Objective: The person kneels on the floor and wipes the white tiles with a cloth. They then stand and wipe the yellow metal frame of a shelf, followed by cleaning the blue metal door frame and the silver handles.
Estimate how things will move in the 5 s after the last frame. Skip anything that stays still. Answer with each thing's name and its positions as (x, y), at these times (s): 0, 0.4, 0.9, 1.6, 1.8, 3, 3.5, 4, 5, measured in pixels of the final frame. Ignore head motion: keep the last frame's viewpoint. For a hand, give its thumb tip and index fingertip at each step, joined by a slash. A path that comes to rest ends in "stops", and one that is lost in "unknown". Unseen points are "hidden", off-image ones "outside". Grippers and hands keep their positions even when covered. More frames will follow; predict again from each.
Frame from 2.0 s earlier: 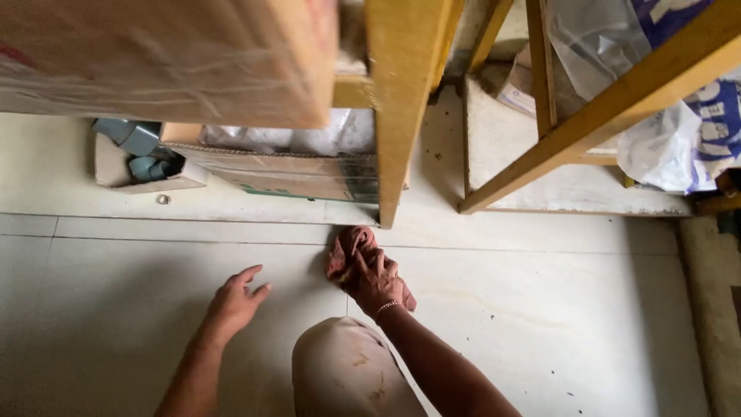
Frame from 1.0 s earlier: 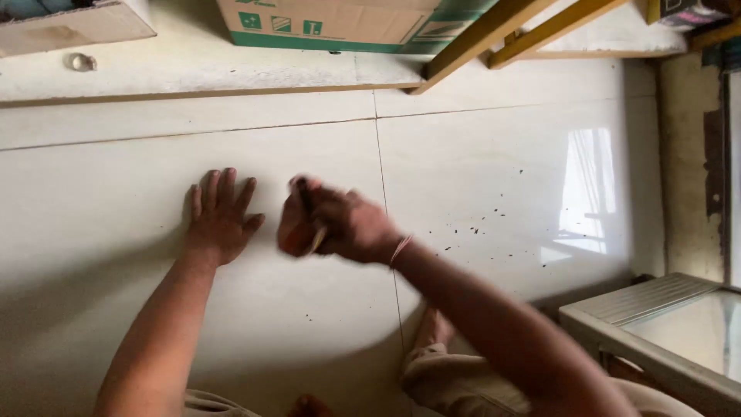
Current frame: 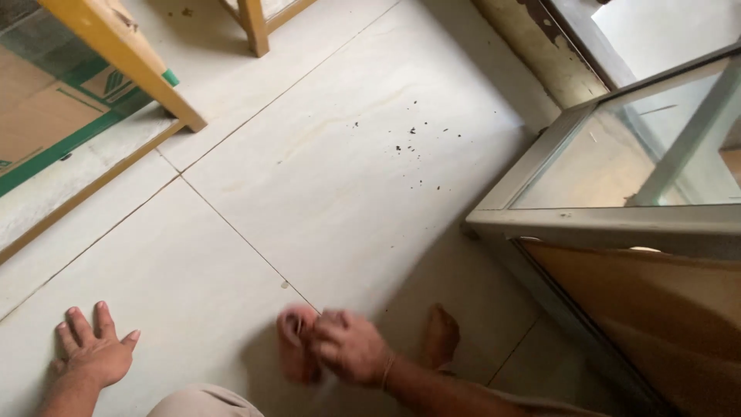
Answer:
pinkish-brown cleaning cloth: (298, 341) (368, 273) (381, 200) (442, 87) (426, 66) (330, 82) (264, 97) (410, 47) (487, 66)
left hand: (135, 325)/(98, 305) (294, 218)/(279, 191) (290, 213)/(284, 186) (291, 205)/(284, 180) (290, 203)/(283, 179) (283, 196)/(271, 176) (281, 200)/(269, 179) (283, 193)/(271, 175) (286, 195)/(274, 175)
right hand: (319, 350)/(310, 347) (383, 267)/(386, 271) (407, 216)/(401, 210) (444, 94)/(447, 93) (451, 65)/(443, 68) (309, 106)/(320, 87) (251, 123)/(241, 118) (419, 36)/(419, 44) (501, 63)/(500, 74)

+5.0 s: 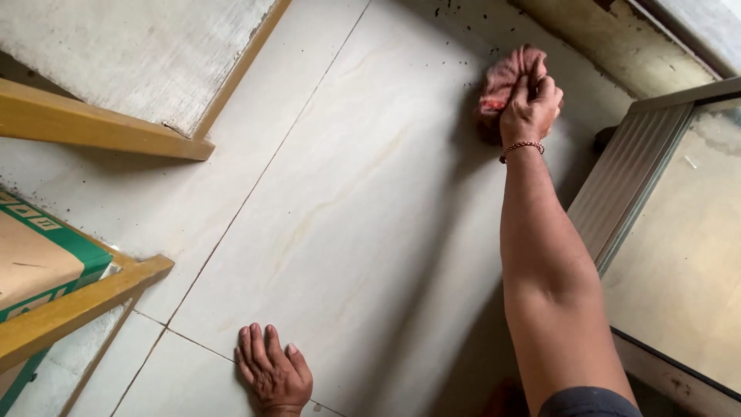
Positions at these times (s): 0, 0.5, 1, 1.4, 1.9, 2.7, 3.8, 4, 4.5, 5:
pinkish-brown cleaning cloth: (507, 83) (347, 249) (322, 321) (432, 188) outside outside (398, 246) outside hidden hidden
left hand: (290, 347)/(270, 328) (295, 348)/(274, 331) (293, 362)/(274, 342) (294, 365)/(276, 344) (286, 367)/(279, 343) outside (275, 401)/(271, 386) outside unknown
right hand: (528, 76)/(528, 89) (351, 282)/(351, 265) (335, 334)/(324, 317) (455, 195)/(452, 192) outside outside (399, 223)/(400, 192) outside unknown

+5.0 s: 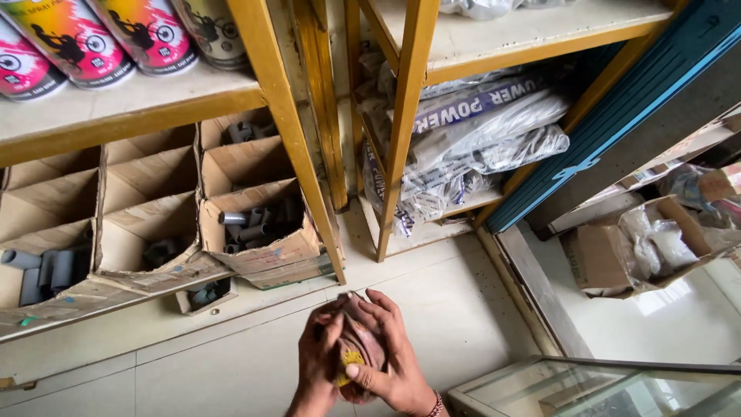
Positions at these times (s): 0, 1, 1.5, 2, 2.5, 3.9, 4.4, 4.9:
pinkish-brown cleaning cloth: (354, 345) (309, 175) (319, 167) (282, 87) (289, 99) hidden hidden hidden
left hand: (340, 314)/(343, 303) (84, 115)/(73, 87) (120, 122)/(126, 106) (123, 129)/(136, 118) (135, 135)/(141, 110) outside outside outside
right hand: (349, 370)/(357, 303) (291, 180)/(312, 156) (299, 180)/(327, 151) (254, 101)/(294, 57) (267, 113)/(297, 71) unknown

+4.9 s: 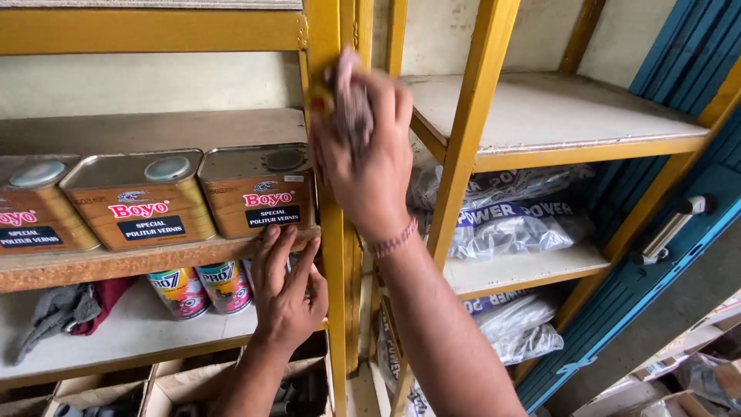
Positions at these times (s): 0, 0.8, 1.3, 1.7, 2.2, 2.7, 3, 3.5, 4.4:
pinkish-brown cleaning cloth: (345, 107) (468, 133) (483, 20) outside (469, 103) (509, 129) (608, 113) (651, 135) (455, 253)
left hand: (308, 263)/(313, 238) (397, 261)/(408, 233) (453, 190)/(448, 151) (463, 188)/(444, 155) (448, 178)/(440, 154) (448, 175)/(441, 152) (457, 175)/(449, 149) (438, 186)/(426, 164) (411, 231)/(407, 211)
right hand: (314, 118)/(351, 74) (456, 136)/(486, 107) (479, 35)/outside outside (455, 132)/(456, 110) (517, 165)/(511, 141) (582, 143)/(598, 121) (622, 158)/(639, 148) (444, 278)/(433, 268)

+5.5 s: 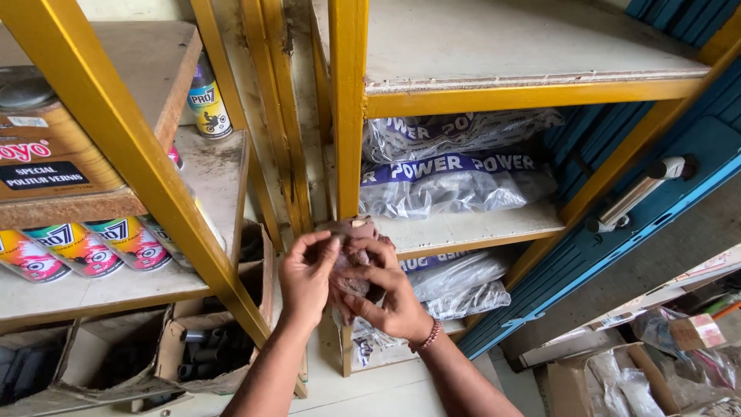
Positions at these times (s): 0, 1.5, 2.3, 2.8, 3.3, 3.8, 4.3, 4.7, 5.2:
pinkish-brown cleaning cloth: (353, 264) (351, 238) (297, 272) (98, 109) (175, 213) (232, 298) (230, 279) (222, 279) (240, 288)
left hand: (339, 241)/(331, 233) (352, 210)/(337, 197) (279, 268)/(256, 259) (88, 94)/(31, 61) (151, 199)/(118, 194) (221, 308)/(209, 293) (216, 295)/(206, 285) (210, 284)/(205, 276) (233, 287)/(217, 280)
right hand: (348, 298)/(341, 274) (355, 221)/(370, 192) (311, 253)/(325, 220) (98, 53)/outside (148, 158)/(150, 111) (240, 281)/(236, 263) (233, 276)/(232, 269) (231, 262)/(228, 257) (242, 254)/(245, 232)

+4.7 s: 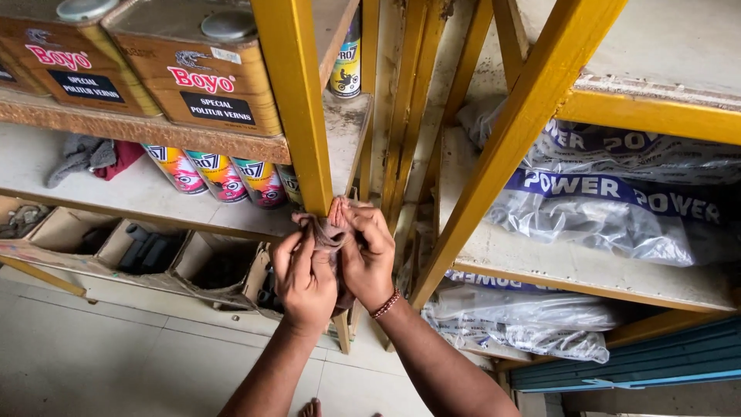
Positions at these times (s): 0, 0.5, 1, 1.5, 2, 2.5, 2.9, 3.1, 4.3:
pinkish-brown cleaning cloth: (331, 241) (341, 253) (342, 243) (345, 237) (354, 237) (365, 236) (366, 222) (368, 225) (369, 209)
left hand: (320, 242)/(318, 234) (339, 252)/(328, 241) (341, 248)/(333, 237) (349, 242)/(342, 240) (349, 245)/(350, 242) (376, 244)/(374, 235) (371, 226)/(375, 222) stops
right hand: (342, 227)/(341, 222) (348, 218)/(356, 199) (351, 212)/(358, 193) (356, 196)/(353, 178) (362, 169)/(371, 147) (363, 148)/(365, 135) (368, 120)/(368, 111) (373, 134)/(371, 125) (360, 107)/(342, 108)

